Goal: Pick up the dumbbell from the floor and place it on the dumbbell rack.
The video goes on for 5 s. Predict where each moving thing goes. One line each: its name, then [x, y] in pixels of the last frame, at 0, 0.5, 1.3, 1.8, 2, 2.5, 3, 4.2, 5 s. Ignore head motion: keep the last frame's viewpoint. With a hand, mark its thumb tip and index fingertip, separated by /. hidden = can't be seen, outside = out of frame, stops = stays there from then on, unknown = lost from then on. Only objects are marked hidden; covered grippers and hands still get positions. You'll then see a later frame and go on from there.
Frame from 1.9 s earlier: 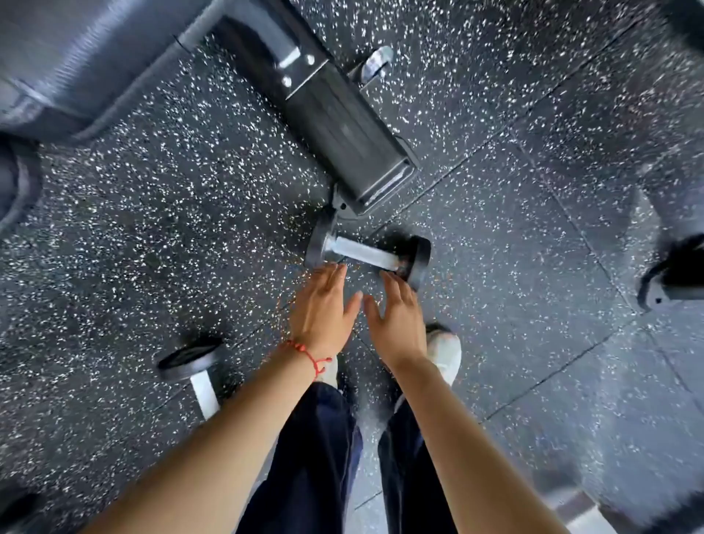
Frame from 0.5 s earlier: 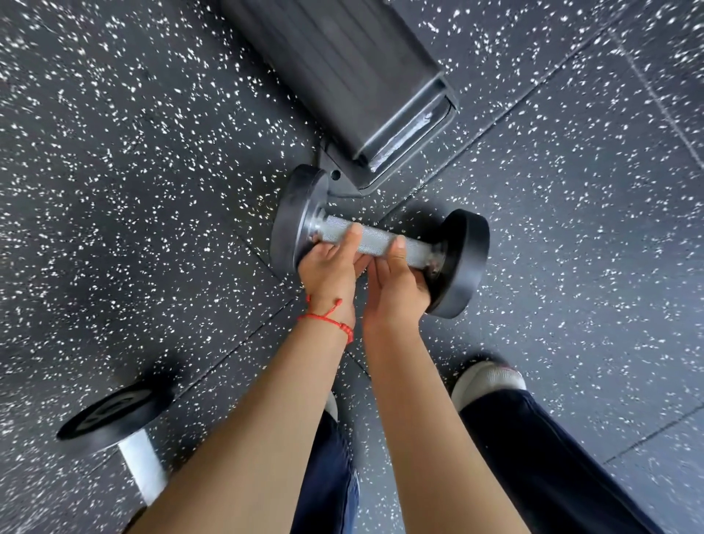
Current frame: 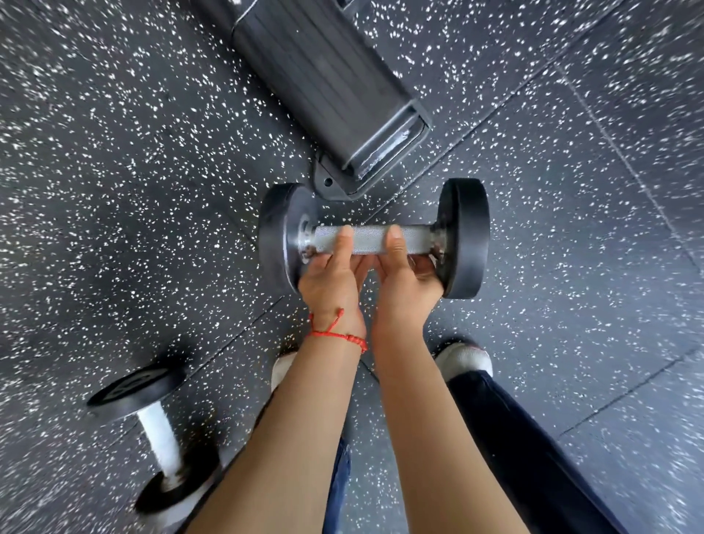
black dumbbell with silver handle: [372, 239] [497, 137] hidden hidden hidden hidden hidden hidden hidden
left hand: [352, 231]/[358, 239] [389, 71]/[405, 109] unknown
right hand: [387, 232]/[391, 231] [626, 75]/[544, 128] unknown

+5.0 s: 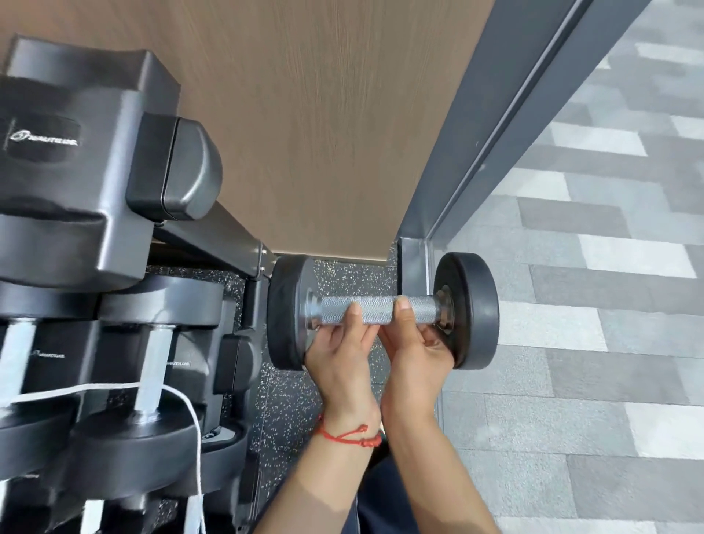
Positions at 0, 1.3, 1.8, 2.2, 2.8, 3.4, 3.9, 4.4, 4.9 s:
black dumbbell with silver handle: [378, 310] [286, 206] [230, 158] [191, 150] [108, 160] [98, 173] [94, 170] [34, 183] [34, 183]
left hand: [354, 304]/[361, 307] [245, 192]/[255, 191] [181, 119]/[197, 132] [154, 82]/[161, 92] [23, 112]/[30, 122] [5, 129]/[16, 128] [9, 136]/[30, 150] [39, 139]/[31, 156] [99, 158]/[84, 142]
right hand: [399, 299]/[400, 314] [281, 145]/[297, 167] [213, 72]/[230, 101] [173, 40]/[200, 98] [40, 55]/[67, 94] [14, 77]/[56, 118] [11, 75]/[43, 112] [41, 81]/[48, 95] [115, 103]/[93, 107]

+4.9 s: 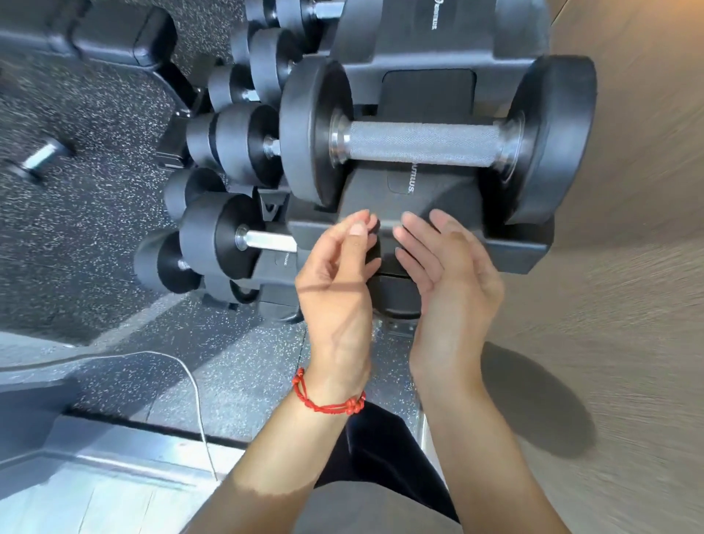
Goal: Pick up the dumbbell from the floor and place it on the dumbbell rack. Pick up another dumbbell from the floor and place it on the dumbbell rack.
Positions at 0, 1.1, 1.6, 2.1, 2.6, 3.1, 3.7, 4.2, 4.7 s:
left hand: [362, 225]/[375, 212] [156, 339]/[152, 324] [83, 359]/[69, 343] outside outside outside outside outside outside
right hand: [439, 229]/[427, 211] [182, 316]/[187, 299] [111, 314]/[114, 294] [18, 261]/[25, 247] outside outside outside outside outside

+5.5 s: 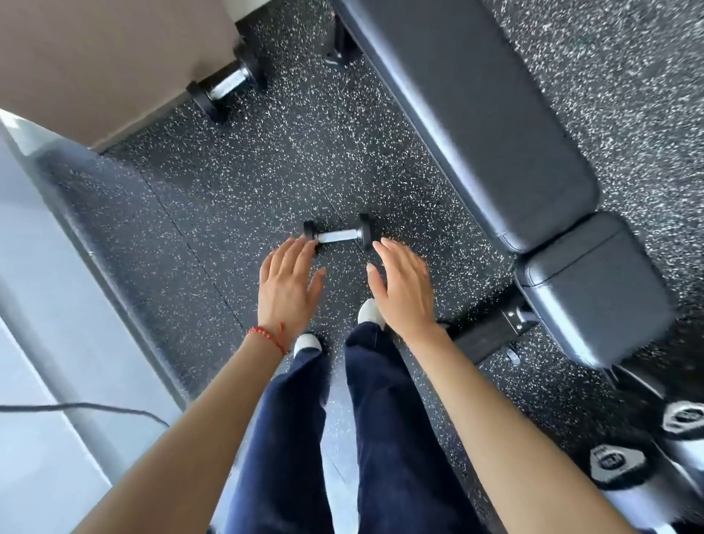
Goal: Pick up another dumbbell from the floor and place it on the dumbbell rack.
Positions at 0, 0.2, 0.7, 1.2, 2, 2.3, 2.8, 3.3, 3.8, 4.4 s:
black dumbbell with silver handle: [338, 236] [338, 236] [338, 236] [338, 236] [338, 235] [337, 232] [339, 234] [338, 228] [354, 214] [384, 242]
left hand: [320, 269]/[309, 244] [325, 252]/[314, 232] [331, 243]/[323, 231] [333, 243]/[327, 239] [330, 237]/[332, 239] [331, 233]/[330, 234] [332, 234]/[331, 233] [330, 227]/[327, 226] [337, 215]/[330, 210] [369, 232]/[365, 221]
right hand: [371, 264]/[377, 243] [366, 246]/[372, 231] [347, 247]/[352, 237] [345, 246]/[349, 241] [344, 234]/[344, 235] [342, 230]/[342, 230] [344, 233]/[341, 234] [345, 227]/[344, 226] [364, 213]/[361, 212] [393, 245]/[394, 246]

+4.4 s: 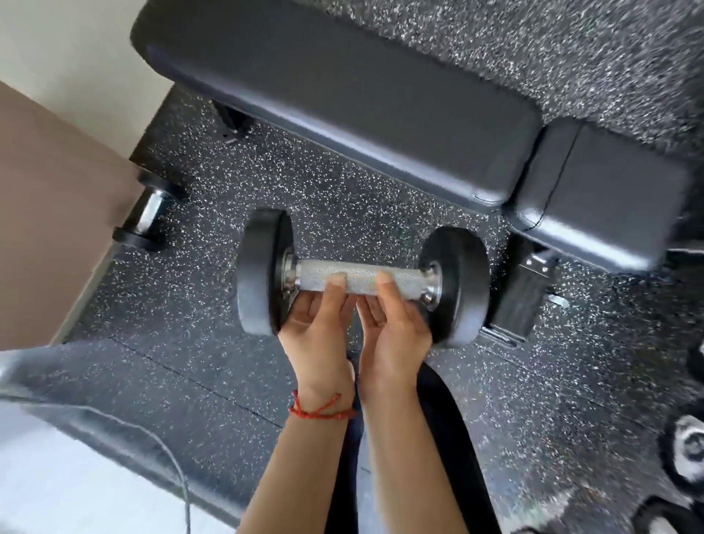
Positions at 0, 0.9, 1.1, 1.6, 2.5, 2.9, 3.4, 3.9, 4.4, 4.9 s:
black dumbbell with silver handle: [361, 279] outside outside outside hidden hidden hidden hidden hidden hidden
left hand: [339, 278]/[330, 268] outside outside outside unknown
right hand: [373, 275]/[374, 277] outside outside outside unknown

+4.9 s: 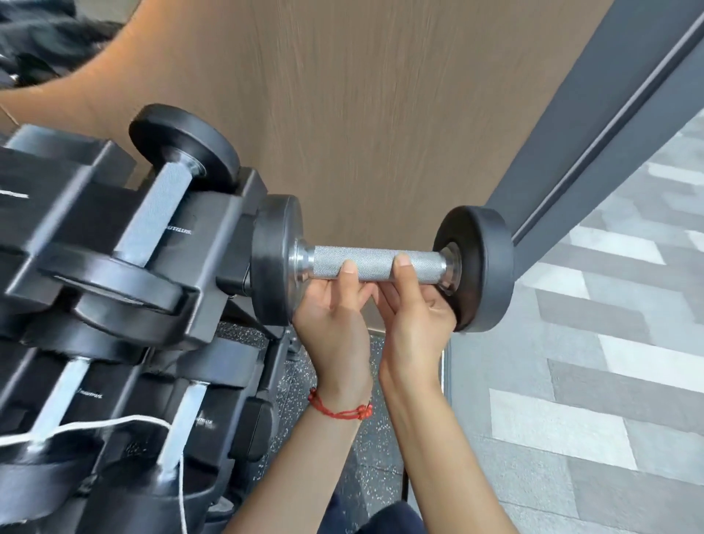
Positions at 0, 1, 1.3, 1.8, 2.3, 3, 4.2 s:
black dumbbell with silver handle: [377, 264] [283, 133] [219, 133] [135, 117] [60, 95] [12, 115] outside
left hand: [347, 265]/[358, 266] [259, 150]/[260, 149] [194, 152]/[190, 151] [106, 140]/[118, 138] [31, 118]/[43, 120] outside/[10, 128] outside
right hand: [396, 259]/[395, 270] [291, 120]/[292, 130] [230, 119]/[237, 131] [146, 103]/[150, 119] [68, 80]/[86, 108] [13, 105]/[39, 114] outside/[0, 165]

